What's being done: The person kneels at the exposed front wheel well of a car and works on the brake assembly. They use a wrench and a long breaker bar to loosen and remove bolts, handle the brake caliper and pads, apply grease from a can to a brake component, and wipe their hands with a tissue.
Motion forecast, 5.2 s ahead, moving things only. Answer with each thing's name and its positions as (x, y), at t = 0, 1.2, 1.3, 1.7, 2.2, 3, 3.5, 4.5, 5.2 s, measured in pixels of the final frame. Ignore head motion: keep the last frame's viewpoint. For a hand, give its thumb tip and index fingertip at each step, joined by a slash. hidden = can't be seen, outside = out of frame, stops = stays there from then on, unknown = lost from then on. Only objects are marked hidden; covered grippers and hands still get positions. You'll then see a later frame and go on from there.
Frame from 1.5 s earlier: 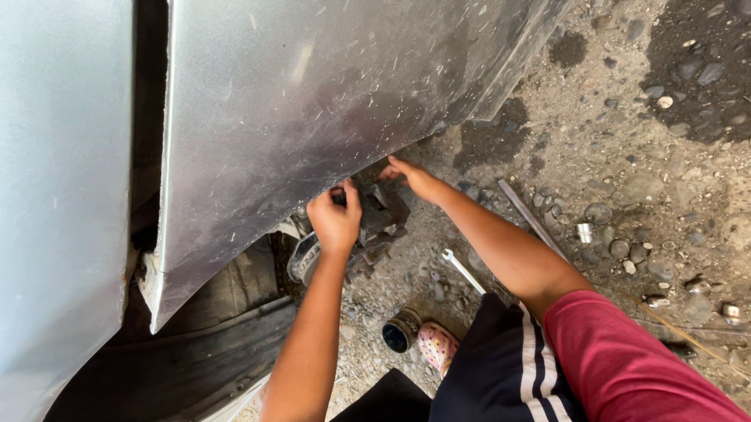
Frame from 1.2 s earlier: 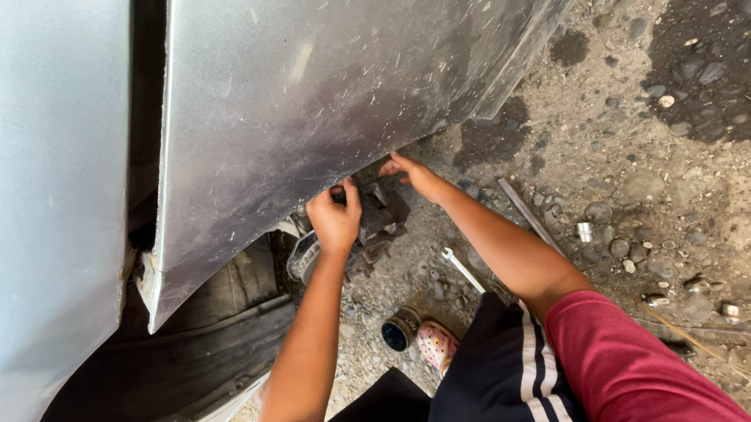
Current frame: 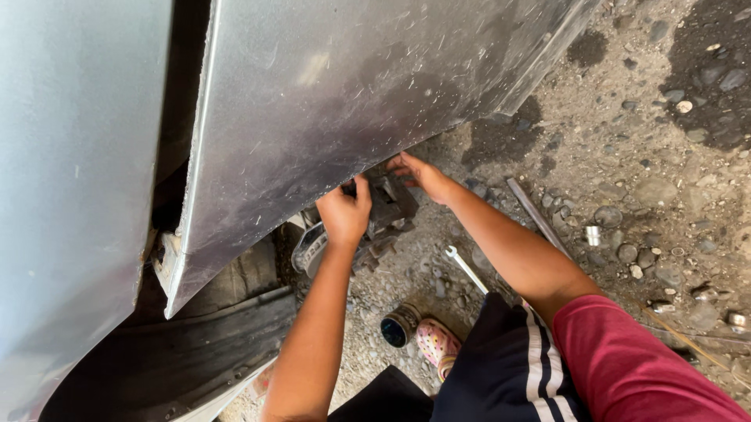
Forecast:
right hand: (401, 147)/(380, 163) (403, 153)/(385, 166) (403, 153)/(385, 166) (416, 139)/(385, 157) (414, 152)/(383, 163) (407, 162)/(388, 165) (433, 138)/(385, 154) (403, 163)/(389, 166) (398, 182)/(389, 171)

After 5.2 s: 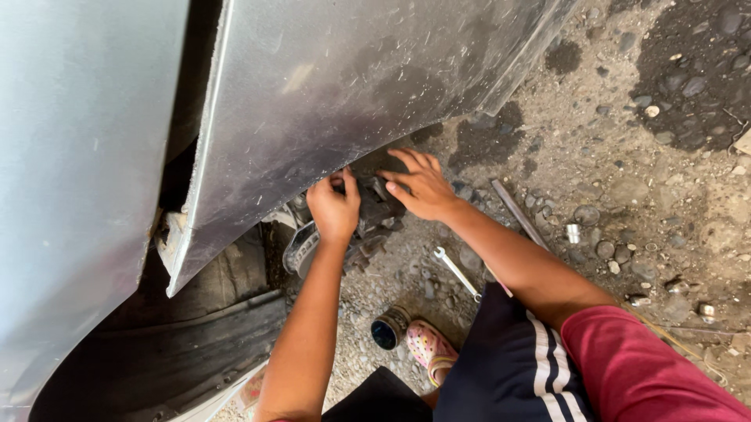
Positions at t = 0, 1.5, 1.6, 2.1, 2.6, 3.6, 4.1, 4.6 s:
white tissue: hidden hidden hidden hidden hidden outside outside (546, 106)
small metal bolt: (337, 183) (340, 183) (340, 180) (341, 181) (353, 159) hidden hidden hidden
left hand: (348, 168)/(344, 173) (349, 168)/(345, 173) (350, 167)/(345, 174) (351, 168)/(344, 177) (353, 163)/(349, 155) (336, 209)/(329, 214) (317, 228)/(312, 232) (348, 206)/(340, 225)
right hand: (387, 184)/(379, 174) (392, 169)/(372, 167) (394, 172)/(376, 170) (483, 180)/(484, 172) (468, 183)/(466, 171) (610, 13)/outside outside (551, 112)/(550, 95)

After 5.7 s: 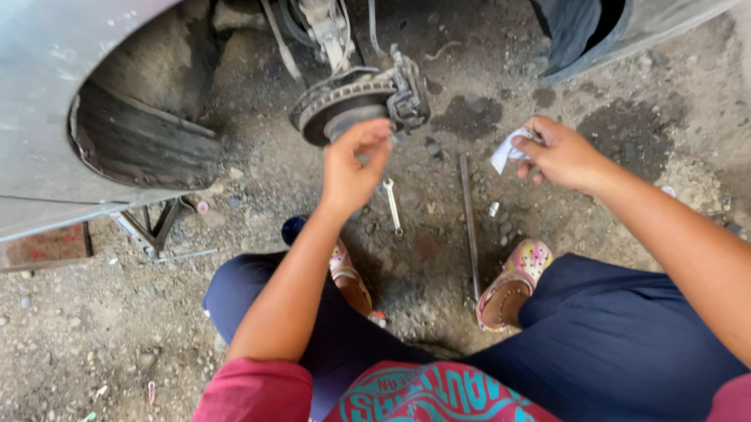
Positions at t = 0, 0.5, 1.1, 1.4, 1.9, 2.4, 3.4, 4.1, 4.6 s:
white tissue: (510, 149) (488, 147) (487, 141) (465, 147) (432, 154) (415, 153) (431, 139) (396, 110) (453, 152)
left hand: (387, 145)/(385, 126) (393, 84)/(389, 74) (400, 101)/(394, 79) (461, 178)/(455, 153) (420, 145)/(422, 134) (411, 134)/(428, 137) (415, 148)/(419, 135) (374, 104)/(376, 111) (468, 185)/(474, 163)
right hand: (514, 141)/(516, 148) (505, 141)/(494, 134) (507, 126)/(496, 131) (486, 130)/(470, 136) (478, 129)/(441, 143) (469, 152)/(410, 133) (460, 125)/(477, 138) (528, 117)/(414, 155) (538, 101)/(443, 105)

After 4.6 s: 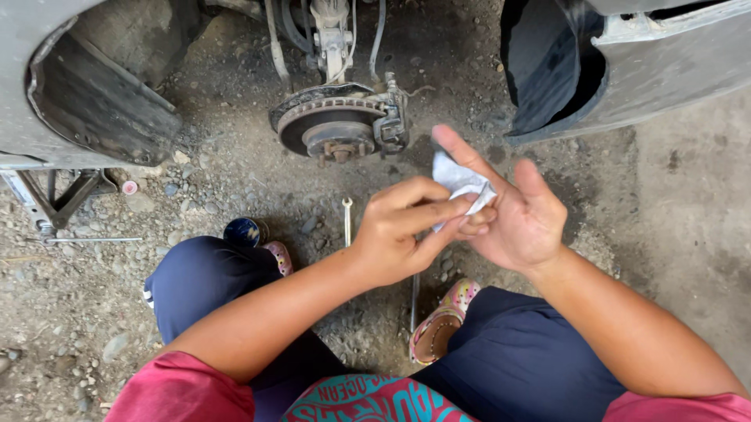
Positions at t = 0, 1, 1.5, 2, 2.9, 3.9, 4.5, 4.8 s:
white tissue: (462, 185) (420, 201) (459, 173) (423, 169) (423, 181) (411, 186) (425, 189) (430, 199)
left hand: (461, 218)/(472, 199) (437, 205)/(434, 179) (421, 191)/(427, 180) (406, 180)/(413, 151) (406, 187)/(415, 164) (397, 181)/(406, 170) (425, 213)/(428, 174) (425, 212)/(432, 192)
right hand: (537, 159)/(443, 141) (478, 186)/(425, 206) (443, 184)/(452, 178) (459, 175)/(426, 161) (443, 191)/(429, 178) (447, 242)/(425, 198) (440, 199)/(430, 191) (430, 213)/(454, 214)

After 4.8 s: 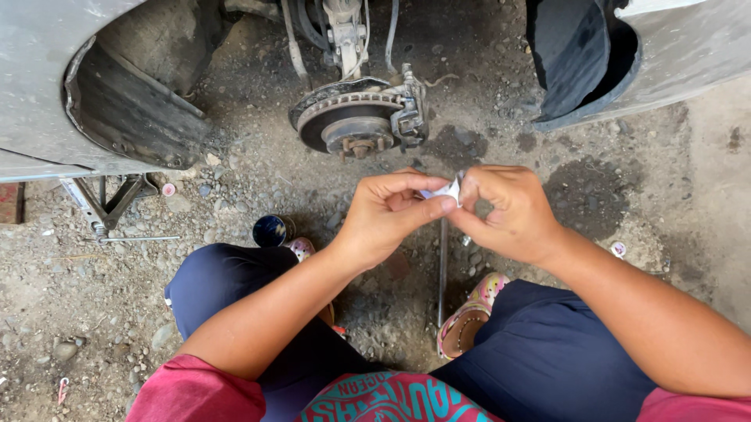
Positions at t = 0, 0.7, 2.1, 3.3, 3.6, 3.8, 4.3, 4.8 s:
open can of blue grease: (272, 231) (272, 231) (272, 231) (269, 221) (304, 198) (367, 211) (462, 237) (474, 216)
white tissue: (447, 191) (417, 166) (396, 204) (440, 214) (465, 202) (481, 227) (464, 235) (464, 235)
left hand: (443, 204)/(450, 184) (412, 169)/(420, 160) (368, 212)/(376, 200) (293, 227)/(232, 200) (323, 210)/(273, 165) (374, 221)/(313, 164) (449, 236)/(450, 96) (443, 197)/(425, 97)
right hand: (448, 205)/(473, 206) (452, 195)/(432, 175) (398, 222)/(394, 200) (443, 220)/(447, 207) (476, 208)/(477, 200) (504, 242)/(504, 221) (491, 267)/(461, 179) (491, 244)/(480, 165)

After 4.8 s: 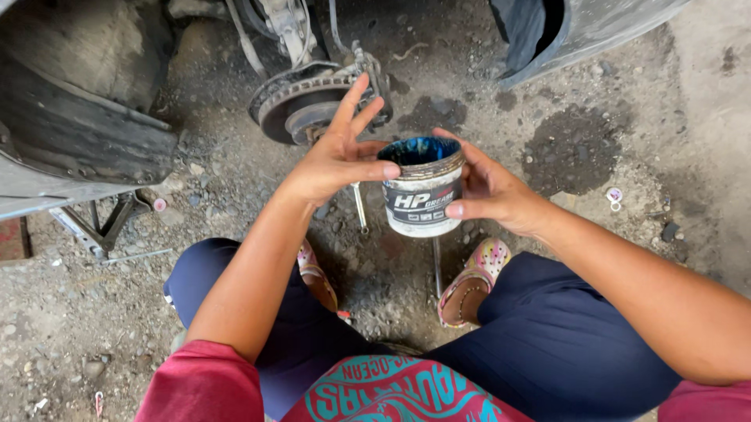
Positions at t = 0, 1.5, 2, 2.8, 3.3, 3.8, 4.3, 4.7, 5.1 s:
open can of blue grease: (421, 186) (495, 152) (625, 267) hidden hidden hidden hidden hidden hidden
left hand: (393, 171)/(363, 71) (386, 174)/(377, 152) (370, 210)/(365, 193) (328, 175)/(321, 152) (358, 115)/(348, 91) (333, 101)/(318, 81) (345, 103)/(328, 58) (340, 119)/(323, 63) (345, 158)/(299, 92)
right hand: (449, 212)/(433, 132) (516, 186)/(517, 134) (591, 259)/(640, 276) (562, 291)/(578, 289) (459, 135)/(456, 121) (359, 91)/(353, 83) (392, 19)/(389, 9) (391, 57)/(389, 53) (376, 77)/(370, 73)

